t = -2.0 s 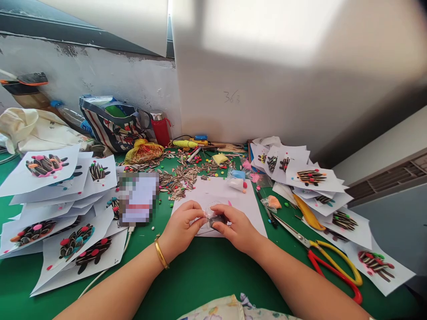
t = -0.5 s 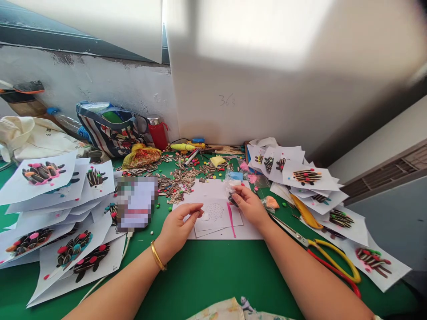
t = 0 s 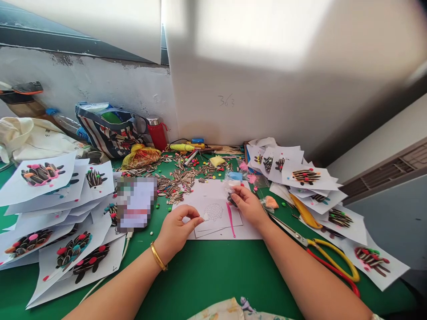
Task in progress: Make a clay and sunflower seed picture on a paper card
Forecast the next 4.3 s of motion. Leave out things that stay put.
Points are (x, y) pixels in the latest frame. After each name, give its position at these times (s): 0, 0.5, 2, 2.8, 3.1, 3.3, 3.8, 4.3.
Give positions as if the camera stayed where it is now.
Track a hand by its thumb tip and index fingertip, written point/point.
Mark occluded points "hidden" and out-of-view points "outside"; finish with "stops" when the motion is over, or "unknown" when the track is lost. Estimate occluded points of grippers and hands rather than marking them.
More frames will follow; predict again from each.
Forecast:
black clay in clear plastic bag: (232, 198) (230, 201) (227, 203) stops
right hand: (232, 195)/(231, 190) (230, 199)/(228, 193) (227, 202)/(224, 194) stops

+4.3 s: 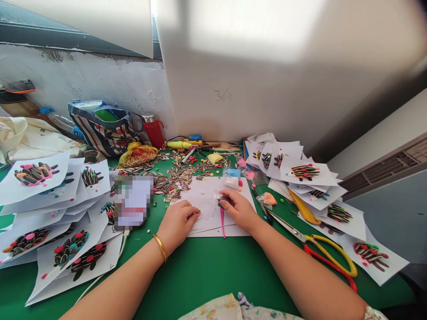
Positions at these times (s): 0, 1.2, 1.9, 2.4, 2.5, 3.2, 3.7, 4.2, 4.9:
black clay in clear plastic bag: (223, 201) (222, 202) (211, 217) (211, 216) (211, 218) (237, 206) (235, 211) stops
left hand: (197, 214)/(200, 214) (191, 213)/(198, 212) (201, 219)/(206, 215) (200, 218)/(203, 212) (199, 217)/(203, 212) (195, 211)/(198, 203) (194, 210)/(197, 203) (195, 212)/(199, 206) (207, 224)/(205, 231)
right hand: (222, 201)/(219, 193) (221, 204)/(217, 194) (209, 221)/(205, 208) (209, 221)/(207, 206) (208, 224)/(206, 207) (234, 207)/(231, 201) (256, 185)/(253, 185) (242, 187)/(241, 190) (210, 226)/(208, 229)

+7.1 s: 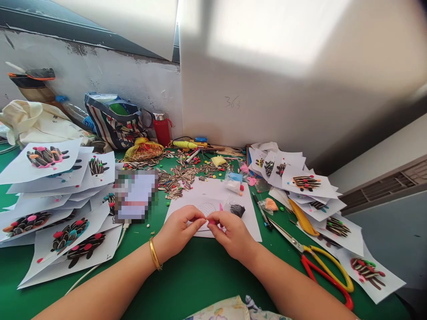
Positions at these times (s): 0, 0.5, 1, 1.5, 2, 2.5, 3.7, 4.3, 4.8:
left hand: (205, 220)/(204, 224) (201, 214)/(199, 217) (194, 206)/(194, 207) (194, 205)/(193, 211) (195, 210)/(196, 211) (194, 215)/(192, 216) (191, 215)/(193, 214) (192, 216)/(196, 218) (191, 216)/(195, 217)
right hand: (210, 225)/(208, 226) (211, 223)/(207, 217) (224, 206)/(222, 205) (215, 217)/(214, 216) stops

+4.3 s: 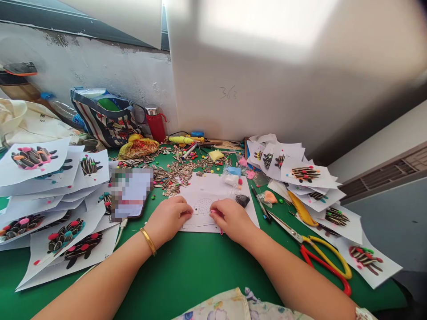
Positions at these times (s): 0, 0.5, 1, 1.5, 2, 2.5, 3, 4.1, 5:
black clay in clear plastic bag: (242, 200) (242, 200) (242, 200) (242, 200) (242, 200) (242, 200) (247, 198) (255, 201) (248, 197)
left hand: (190, 212)/(194, 214) (188, 212)/(193, 213) (189, 213)/(194, 212) (191, 213)/(195, 209) (207, 229)/(211, 222) (198, 211)/(200, 207) (196, 205)/(200, 203) (195, 205)/(198, 203) (188, 196)/(188, 194)
right hand: (212, 214)/(211, 213) (212, 214)/(212, 213) (213, 214)/(211, 213) (212, 214)/(209, 212) (203, 226)/(205, 233) (237, 201)/(238, 187) (253, 200)/(244, 194) (225, 205)/(218, 201) (248, 198)/(243, 192)

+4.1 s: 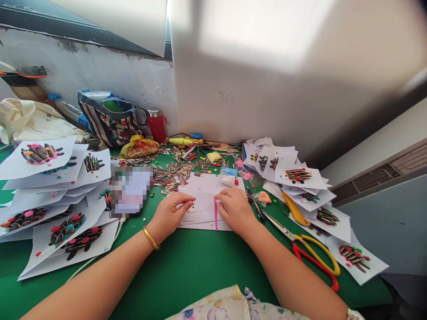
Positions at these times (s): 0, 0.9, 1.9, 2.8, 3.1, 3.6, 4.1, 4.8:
black clay in clear plastic bag: (250, 200) (243, 197) (214, 206) (201, 196) (206, 217) (207, 212) stops
left hand: (192, 202)/(195, 201) (185, 194)/(186, 192) (202, 200)/(203, 205) (191, 194)/(192, 198) (202, 215)/(203, 216) (202, 211)/(201, 214) (199, 208)/(199, 212) (199, 208)/(209, 206)
right hand: (221, 203)/(214, 199) (243, 198)/(239, 192) (211, 211)/(208, 196) (213, 212)/(212, 188) (213, 219)/(202, 209) (209, 222)/(203, 210) (211, 212)/(208, 214) (209, 215)/(209, 219)

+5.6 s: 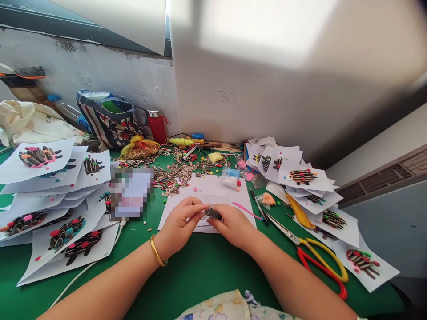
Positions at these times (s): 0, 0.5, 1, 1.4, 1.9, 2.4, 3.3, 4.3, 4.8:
black clay in clear plastic bag: (213, 213) (211, 218) (215, 212) (210, 215) (217, 212) (244, 197) stops
blue clay in clear plastic bag: (232, 172) (232, 172) (232, 172) (232, 172) (232, 172) (232, 172) (229, 163) (208, 209) (207, 209)
left hand: (202, 213)/(212, 208) (206, 219)/(211, 221) (203, 216)/(213, 209) (204, 216)/(205, 207) (204, 215)/(205, 203) (191, 199)/(192, 191) (189, 199)/(191, 193) (202, 213)/(204, 213) (198, 213)/(203, 202)
right hand: (210, 221)/(205, 214) (202, 228)/(206, 224) (212, 216)/(205, 204) (207, 222)/(204, 218) (213, 213)/(213, 211) (246, 188)/(245, 185) (231, 170)/(230, 161) (212, 212)/(207, 212) (208, 219)/(201, 199)

